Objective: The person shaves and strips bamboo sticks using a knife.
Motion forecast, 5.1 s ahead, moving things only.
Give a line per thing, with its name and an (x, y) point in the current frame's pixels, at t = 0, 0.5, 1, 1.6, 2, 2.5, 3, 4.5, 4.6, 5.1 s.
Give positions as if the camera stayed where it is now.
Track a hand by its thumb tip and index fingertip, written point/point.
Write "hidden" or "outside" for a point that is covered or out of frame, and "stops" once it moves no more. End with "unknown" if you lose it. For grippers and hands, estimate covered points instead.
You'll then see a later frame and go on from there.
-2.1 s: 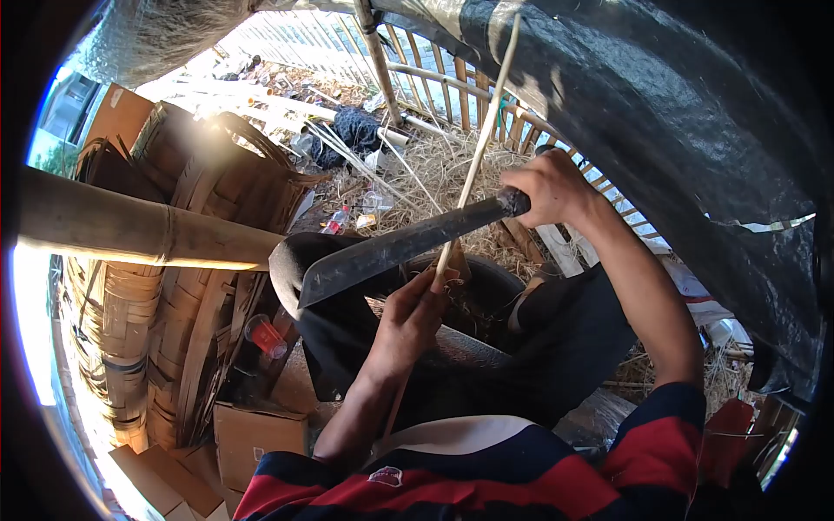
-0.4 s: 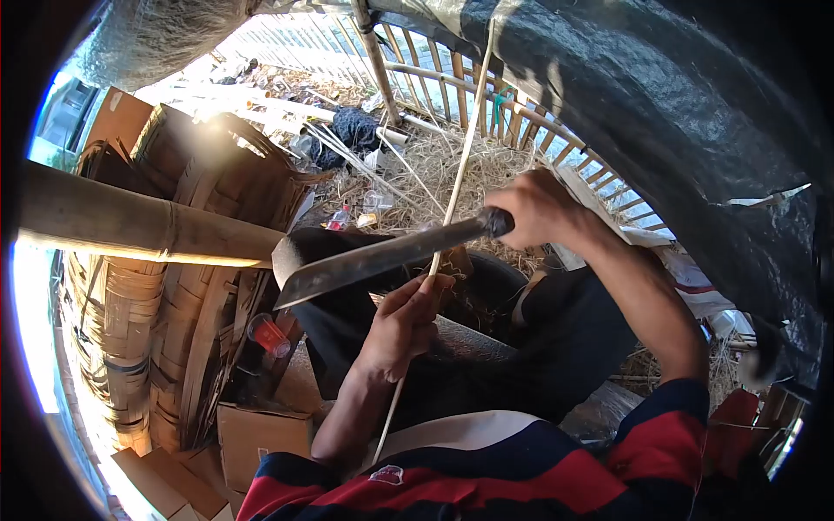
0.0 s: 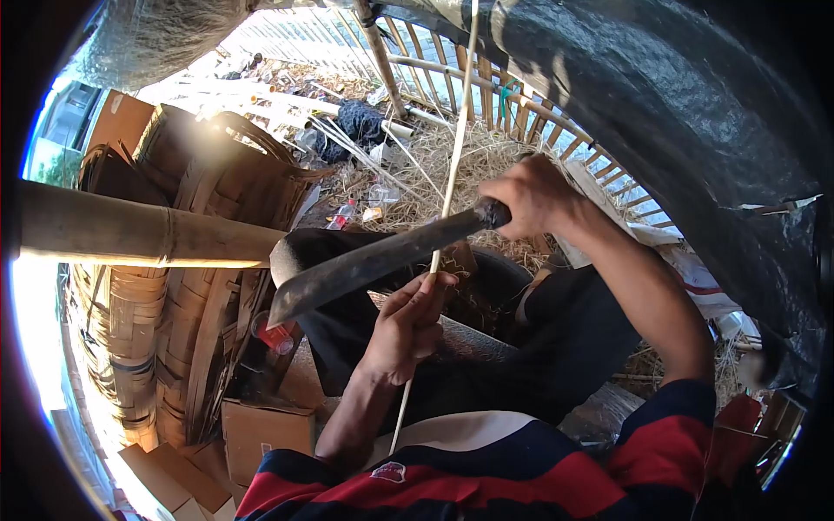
long dark machete knife: (407, 247) (410, 247) (445, 170) (451, 134) (469, 112) (466, 141) (574, 76) (407, 221) (445, 130) (407, 222)
thin bamboo stick: (444, 224) (445, 223) (411, 230) (437, 243) (450, 247) (460, 253) (425, 234) (434, 201) (411, 227) (451, 206)
left hand: (426, 281)/(452, 278) (427, 289)/(454, 286) (393, 301)/(419, 292) (409, 317)/(436, 312) (415, 324)/(440, 325) (412, 341)/(438, 343) (404, 315)/(421, 312) (421, 266)/(431, 267) (399, 289)/(409, 292) (441, 258)/(453, 273)
right hand: (499, 210)/(504, 207) (503, 213)/(507, 204) (544, 165)/(548, 158) (543, 160)/(544, 152) (555, 153)/(557, 139) (555, 162)/(560, 151) (591, 130)/(606, 131) (510, 197)/(509, 184) (544, 159)/(541, 139) (517, 217)/(516, 210)

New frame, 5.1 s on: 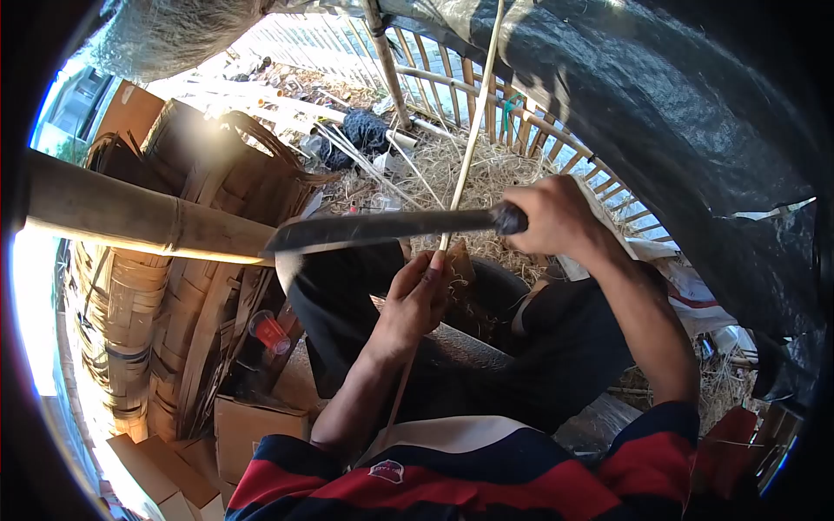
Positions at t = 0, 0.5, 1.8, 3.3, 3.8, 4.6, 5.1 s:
long dark machete knife: (410, 224) (421, 209) (580, 147) (400, 246) (404, 235) (436, 173) (445, 199)
thin bamboo stick: (453, 208) (449, 219) (408, 257) (433, 213) (438, 210) (423, 234) (436, 265)
left hand: (443, 257)/(453, 272) (438, 262)/(444, 282) (397, 301)/(410, 301) (418, 274)/(423, 266) (417, 283)/(426, 278) (405, 304)/(413, 299) (417, 320)/(423, 318)
right hand: (516, 223)/(515, 216) (525, 208)/(523, 200) (595, 182)/(610, 172) (500, 220)/(495, 203) (502, 218)/(498, 207) (534, 178)/(536, 171) (541, 191)/(544, 188)

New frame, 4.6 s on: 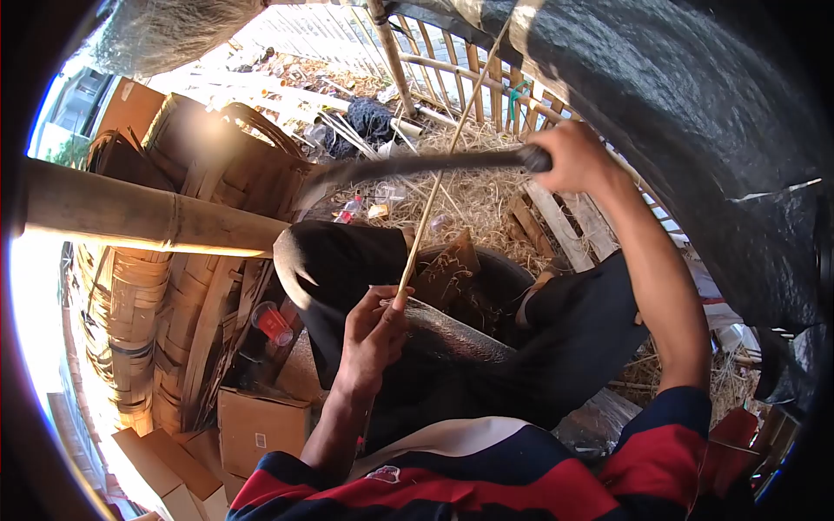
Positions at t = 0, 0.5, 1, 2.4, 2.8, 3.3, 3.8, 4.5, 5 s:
long dark machete knife: (437, 163) (446, 190) (452, 212) (468, 189) (468, 185) (483, 153) (497, 120) (587, 119) (555, 151)
thin bamboo stick: (422, 227) (436, 258) (434, 265) (412, 227) (395, 233) (412, 262) (419, 273) (390, 259) (400, 220)
left hand: (403, 299)/(411, 294) (416, 315)/(423, 313) (412, 317)/(423, 315) (395, 281)/(411, 280) (380, 298)/(394, 296) (393, 312)/(404, 312) (394, 327)/(404, 326) (368, 319)/(382, 322) (384, 275)/(400, 277)
right hand: (539, 168)/(542, 160) (546, 182)/(550, 178) (543, 205)/(543, 196) (564, 185)/(569, 173) (568, 189)/(568, 177) (573, 164)/(573, 157) (580, 161)/(588, 157) (615, 161)/(632, 153) (546, 169)/(558, 159)

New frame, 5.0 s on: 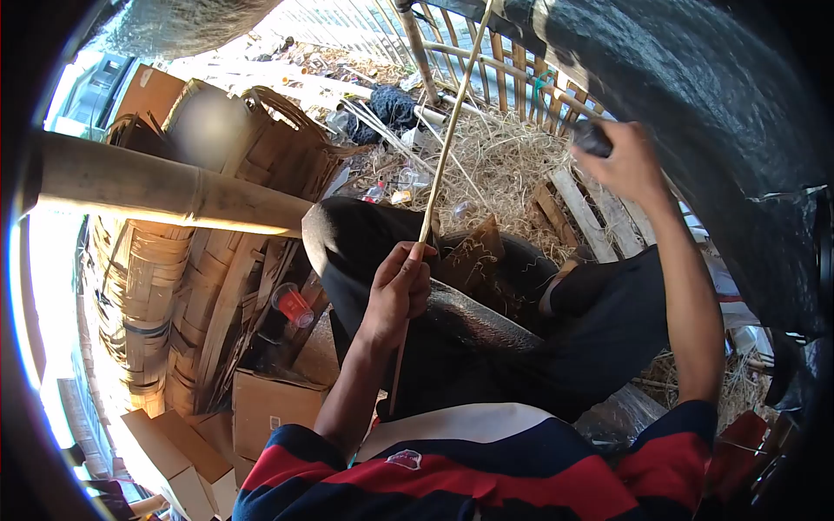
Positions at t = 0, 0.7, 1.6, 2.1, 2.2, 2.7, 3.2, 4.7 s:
long dark machete knife: (586, 133) (454, 151) (451, 191) (481, 118) (450, 164) (434, 183) (425, 223) (574, 204)
thin bamboo stick: (434, 195) (446, 188) (442, 176) (450, 163) (458, 148) (471, 143) (482, 144) (428, 181)
left hand: (417, 250)/(432, 253) (427, 254)/(440, 255) (433, 244)/(427, 246) (436, 248)/(430, 233) (438, 245)/(433, 224) (448, 249)/(442, 227) (445, 259)/(438, 238) (392, 276)/(391, 257)
right hand: (578, 150)/(589, 141) (552, 172)/(556, 169) (552, 185)/(557, 184) (567, 157)/(569, 146) (547, 184)/(548, 172) (544, 184)/(543, 172) (528, 199)/(532, 194) (606, 220)/(615, 204)

